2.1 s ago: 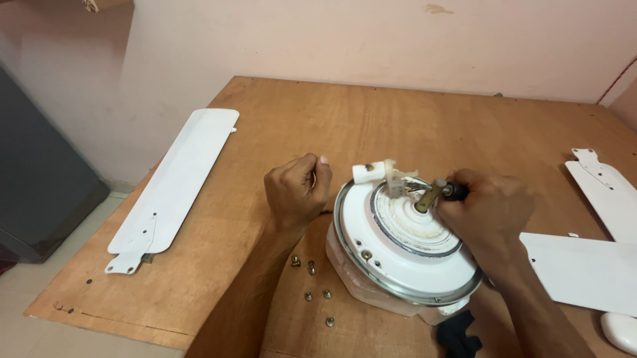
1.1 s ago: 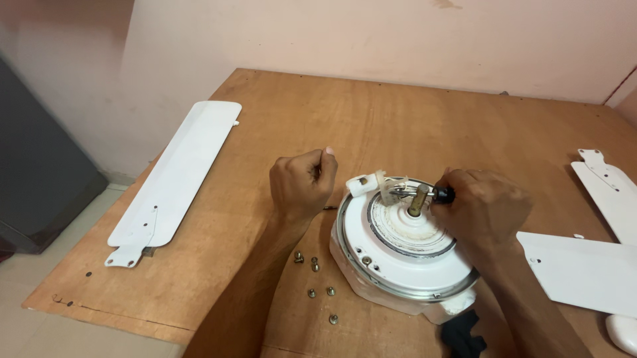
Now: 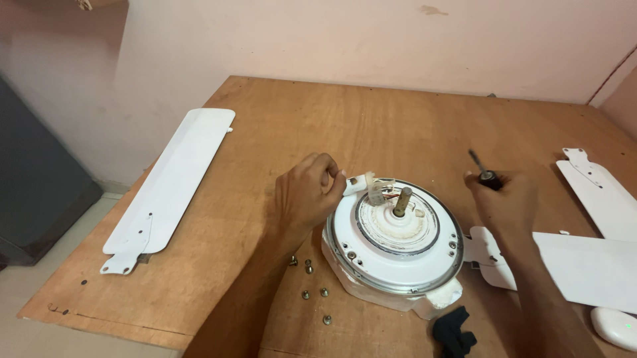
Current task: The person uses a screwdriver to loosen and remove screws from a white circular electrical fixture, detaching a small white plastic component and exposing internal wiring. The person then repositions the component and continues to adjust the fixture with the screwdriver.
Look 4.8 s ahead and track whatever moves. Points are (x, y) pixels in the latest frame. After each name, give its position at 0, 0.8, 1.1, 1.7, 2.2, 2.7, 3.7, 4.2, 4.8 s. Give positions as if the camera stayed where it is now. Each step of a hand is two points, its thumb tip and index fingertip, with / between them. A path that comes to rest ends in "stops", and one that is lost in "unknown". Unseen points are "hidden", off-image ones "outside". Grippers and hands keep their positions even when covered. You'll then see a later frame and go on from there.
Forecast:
black-handled screwdriver: (488, 178) (463, 186) (459, 189) (457, 189) (455, 190) stops
white capacitor with wired terminal block: (359, 184) (374, 170) (401, 172) (405, 167) (426, 179) (414, 198) (414, 204) (414, 196) (411, 198)
left hand: (339, 175)/(330, 178) (362, 178)/(361, 155) (372, 187)/(372, 160) (374, 180)/(369, 155) (394, 198)/(379, 182) (401, 214)/(406, 174) (411, 226)/(400, 182) (391, 212)/(398, 175) (384, 211)/(397, 191)
right hand: (469, 175)/(479, 197) (447, 184)/(457, 202) (443, 185)/(452, 199) (441, 187)/(448, 199) (441, 188)/(449, 195) (440, 189)/(448, 194) (437, 187)/(445, 194) (434, 188)/(441, 202) (435, 188)/(444, 205)

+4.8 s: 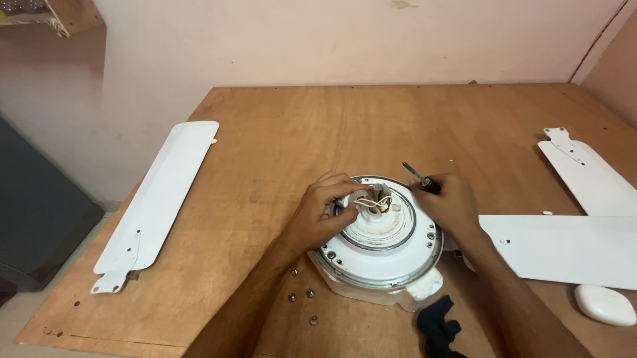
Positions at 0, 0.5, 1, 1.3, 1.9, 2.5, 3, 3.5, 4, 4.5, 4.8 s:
black-handled screwdriver: (427, 183) (438, 193) (426, 190) (426, 192) (422, 189) (420, 189) (419, 189) (420, 189) stops
left hand: (357, 210)/(369, 190) (361, 212)/(368, 188) (360, 204)/(363, 184) (362, 208)/(364, 184) (348, 207)/(355, 179) (351, 197)/(360, 178) (352, 202)/(360, 180) (348, 200)/(360, 181) (348, 207)/(363, 172) (357, 218)/(362, 181) (357, 220)/(363, 185)
right hand: (412, 182)/(423, 199) (403, 195)/(397, 180) (394, 194)/(386, 177) (394, 198)/(384, 179) (393, 196)/(382, 184) (392, 195)/(383, 183) (390, 199)/(382, 185) stops

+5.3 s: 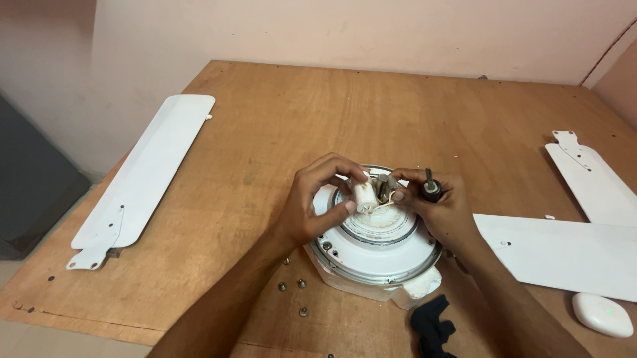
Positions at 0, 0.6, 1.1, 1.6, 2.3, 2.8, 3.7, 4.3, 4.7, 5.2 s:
black-handled screwdriver: (431, 187) (433, 190) (434, 192) (439, 192) (435, 194) (426, 202) (431, 196) (437, 183) (439, 195) (439, 198)
white capacitor with wired terminal block: (365, 194) (363, 184) (375, 176) (384, 176) (388, 178) (393, 182) (388, 178) (377, 176) (366, 179) (364, 185)
left hand: (351, 206)/(362, 178) (375, 209)/(379, 167) (381, 209)/(383, 164) (376, 208)/(388, 162) (380, 215)/(391, 164) (367, 207)/(378, 160) (370, 191)/(381, 160) (367, 197)/(375, 166) (358, 202)/(362, 168) (351, 203)/(358, 176)
right hand: (393, 193)/(389, 178) (395, 199)/(395, 187) (399, 194)/(395, 195) (403, 188)/(406, 185) (398, 192)/(403, 176) (390, 203)/(399, 172) (397, 195)/(398, 164) (403, 178)/(399, 167) (402, 190)/(395, 179) (396, 201)/(395, 194)

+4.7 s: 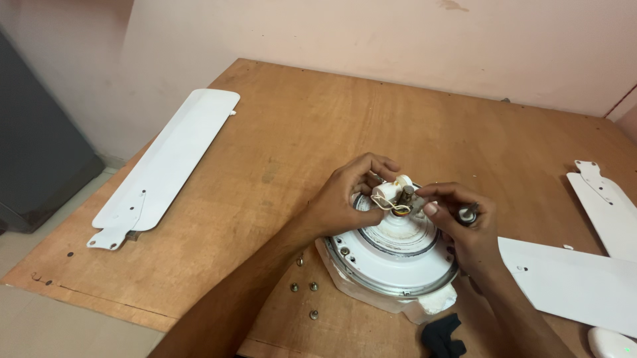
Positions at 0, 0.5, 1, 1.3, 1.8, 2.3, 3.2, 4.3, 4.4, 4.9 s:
black-handled screwdriver: (466, 214) (464, 217) (457, 241) (465, 226) (501, 213) (536, 213) (535, 205) (445, 234) (445, 233) (453, 212)
white capacitor with wired terminal block: (392, 190) (390, 196) (411, 198) (418, 200) (420, 205) (421, 202) (419, 204) (410, 198) stops
left hand: (383, 212)/(390, 179) (375, 212)/(385, 186) (400, 234)/(403, 190) (394, 221)/(402, 189) (392, 221)/(402, 190) (398, 220)/(401, 180) (385, 206)/(384, 186) (385, 209)/(386, 188) (387, 208)/(386, 188) (391, 213)/(390, 176)
right hand: (427, 205)/(420, 193) (420, 215)/(419, 209) (416, 227)/(411, 217) (428, 212)/(433, 193) (464, 188)/(451, 196) (507, 225)/(513, 223) (482, 221)/(486, 209) (408, 220)/(410, 210) (407, 220)/(411, 209) (409, 217)/(420, 198)

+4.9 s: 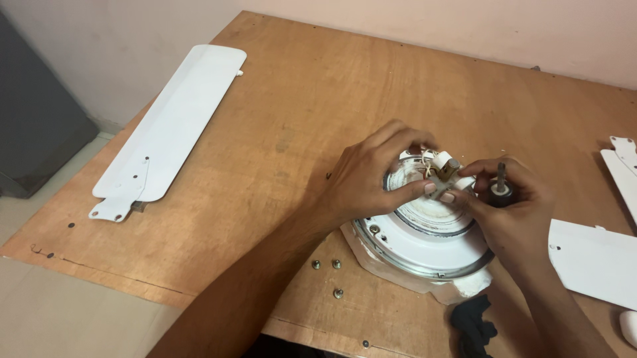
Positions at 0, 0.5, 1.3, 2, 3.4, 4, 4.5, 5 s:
black-handled screwdriver: (500, 190) (504, 170) (497, 196) (497, 196) (512, 205) (511, 206) (516, 197) (511, 195)
white capacitor with wired terminal block: (453, 171) (446, 167) (442, 166) stops
left hand: (431, 191)/(430, 148) (443, 210)/(442, 142) (443, 208)/(435, 149) (446, 204)/(435, 145) (446, 208)/(432, 152) stops
right hand: (446, 194)/(461, 174) (451, 190)/(458, 166) (455, 191)/(457, 182) (457, 190)/(458, 182) (520, 204)/(519, 200) (517, 208)/(519, 201) (520, 216)/(526, 195) (543, 195)/(557, 170)

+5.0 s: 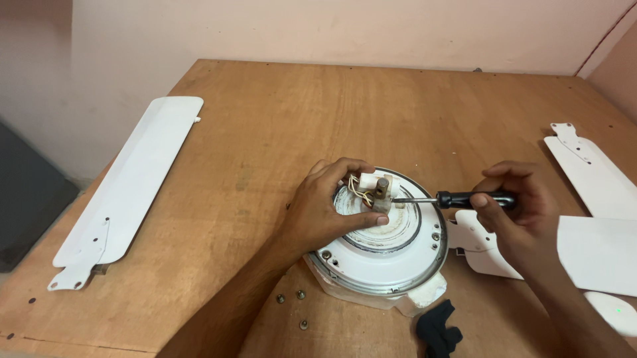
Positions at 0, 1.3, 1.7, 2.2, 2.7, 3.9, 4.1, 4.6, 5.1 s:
black-handled screwdriver: (451, 200) (463, 197) (452, 201) (452, 203) (449, 210) (447, 203) stops
right hand: (477, 197)/(486, 171) (490, 199)/(480, 188) (477, 202)/(469, 190) (475, 203)/(466, 195) (465, 208)/(464, 208) (460, 218)/(479, 183) (468, 204)/(484, 177) (474, 215)/(492, 176) (481, 193)/(493, 173)

